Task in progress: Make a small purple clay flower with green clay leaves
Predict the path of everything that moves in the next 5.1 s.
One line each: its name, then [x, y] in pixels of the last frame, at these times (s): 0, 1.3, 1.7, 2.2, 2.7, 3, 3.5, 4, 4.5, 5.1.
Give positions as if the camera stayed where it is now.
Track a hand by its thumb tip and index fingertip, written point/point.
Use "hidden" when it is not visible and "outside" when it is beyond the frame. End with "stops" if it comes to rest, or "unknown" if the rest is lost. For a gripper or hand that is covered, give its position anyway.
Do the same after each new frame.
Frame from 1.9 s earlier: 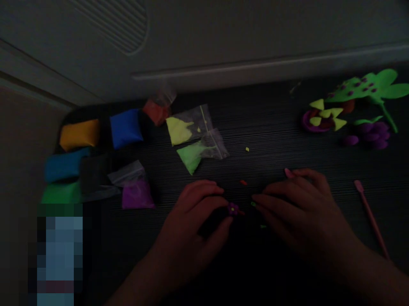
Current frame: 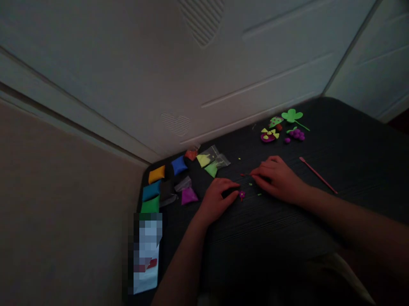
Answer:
tiny green clay leaf: [251, 184] [251, 184] [251, 184] [251, 184] [250, 185] [250, 185] [248, 195] stops
left hand: [239, 193]/[242, 187] [240, 197]/[242, 191] [240, 197]/[242, 190] [240, 198]/[241, 190] [239, 195]/[240, 188] [239, 192]/[240, 187] [246, 199]/[248, 195] stops
right hand: [255, 179]/[250, 177] [257, 207]/[245, 203] [257, 208]/[245, 204] [258, 202]/[247, 199] [255, 186]/[252, 184] [254, 187]/[251, 185] [252, 199]/[246, 193] [254, 199]/[243, 193] [254, 200]/[244, 195] [253, 199]/[246, 197]

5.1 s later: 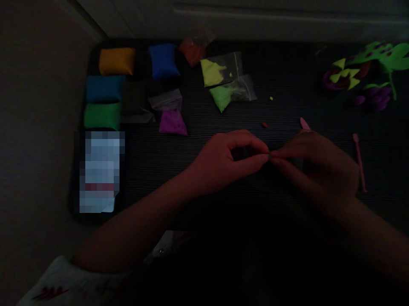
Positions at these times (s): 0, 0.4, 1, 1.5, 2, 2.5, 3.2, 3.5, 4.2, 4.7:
left hand: [266, 158]/[271, 158] [266, 158]/[271, 158] [268, 159]/[270, 158] [269, 160]/[271, 158] [268, 159]/[272, 158] [268, 159]/[268, 159] [267, 159]/[265, 161] [262, 164]/[270, 159] [270, 167]/[270, 158] [270, 168]/[272, 161]
right hand: [274, 164]/[270, 159] [274, 165]/[270, 156] [276, 165]/[275, 159] [276, 164]/[275, 160] [275, 165]/[276, 158] [275, 167]/[274, 160] [274, 168]/[273, 162] [278, 169]/[278, 162] stops

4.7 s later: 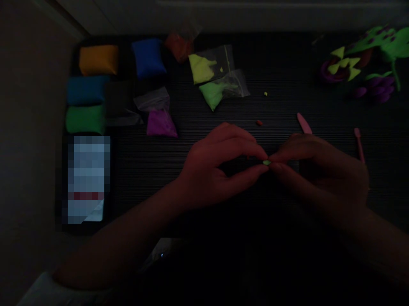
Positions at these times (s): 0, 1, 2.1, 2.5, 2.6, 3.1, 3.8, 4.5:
small purple clay flower: hidden [247, 149] [247, 148] [247, 150] [247, 149] [247, 150] [247, 149] [271, 144]
tiny green clay leaf: [267, 162] [243, 157] hidden hidden hidden [245, 158] [245, 158] [258, 150]
left hand: [264, 171]/[267, 162] [238, 159]/[243, 157] [239, 159]/[242, 157] [242, 160]/[245, 158] [241, 160]/[245, 158] [242, 159]/[246, 154] [242, 160]/[244, 153] [245, 145]/[246, 136]
right hand: [273, 172]/[272, 166] [267, 155]/[263, 149] [258, 159]/[251, 149] [255, 161]/[248, 146] [256, 161]/[248, 146] [256, 161]/[248, 146] [257, 159]/[249, 141] [271, 154]/[267, 140]

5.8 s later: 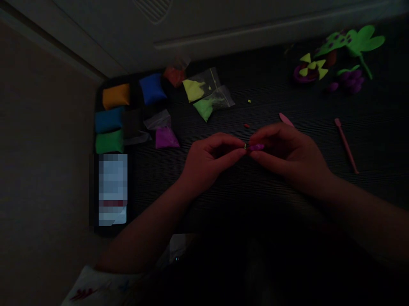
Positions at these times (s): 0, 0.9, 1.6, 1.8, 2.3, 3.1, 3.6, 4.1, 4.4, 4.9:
left hand: [246, 153]/[245, 147] [247, 152]/[245, 148] [245, 151]/[243, 148] [245, 151]/[242, 149] [242, 145]/[247, 152] [243, 148]/[245, 156] [243, 150]/[244, 155] [242, 148]/[243, 155] [244, 153]/[242, 149] [245, 156]/[242, 148]

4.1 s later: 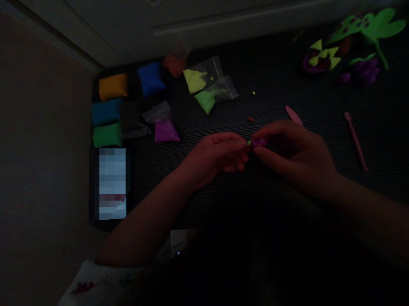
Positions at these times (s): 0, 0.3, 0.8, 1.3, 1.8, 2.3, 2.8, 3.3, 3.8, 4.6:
small purple clay flower: [259, 143] [260, 138] [259, 140] [257, 135] [254, 149] [254, 149] [252, 149] [252, 148] [252, 148] [251, 139]
tiny green clay leaf: [249, 143] [250, 138] [249, 140] [249, 136] [248, 142] [247, 148] [246, 154] [246, 155] [246, 154] hidden
left hand: [247, 142]/[247, 149] [248, 147]/[246, 143] [249, 151]/[246, 142] [244, 147]/[242, 140] [246, 148]/[251, 143] [248, 151]/[251, 148] [245, 150]/[248, 146] [244, 148]/[247, 146] [245, 148]/[247, 146] [211, 117]/[213, 125]
right hand: [257, 153]/[253, 140] [260, 147]/[256, 131] [259, 150]/[254, 132] [258, 145]/[257, 127] [256, 157]/[246, 130] [258, 158]/[247, 129] [258, 156]/[248, 130] [258, 156]/[248, 130] [258, 156]/[248, 131] [260, 146]/[250, 134]

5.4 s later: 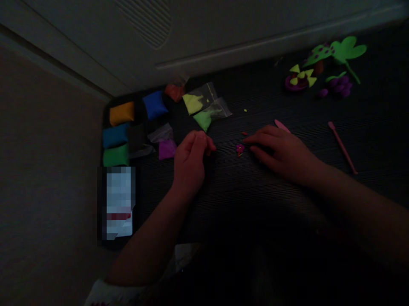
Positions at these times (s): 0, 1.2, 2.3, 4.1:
small purple clay flower: [240, 148] [246, 152] [247, 151] [247, 161]
left hand: [204, 132]/[211, 148] [213, 137]/[217, 146] [217, 141]/[218, 139] unknown
right hand: [255, 150]/[243, 143] [253, 154]/[247, 150] [256, 155]/[243, 141] [258, 167]/[251, 164]

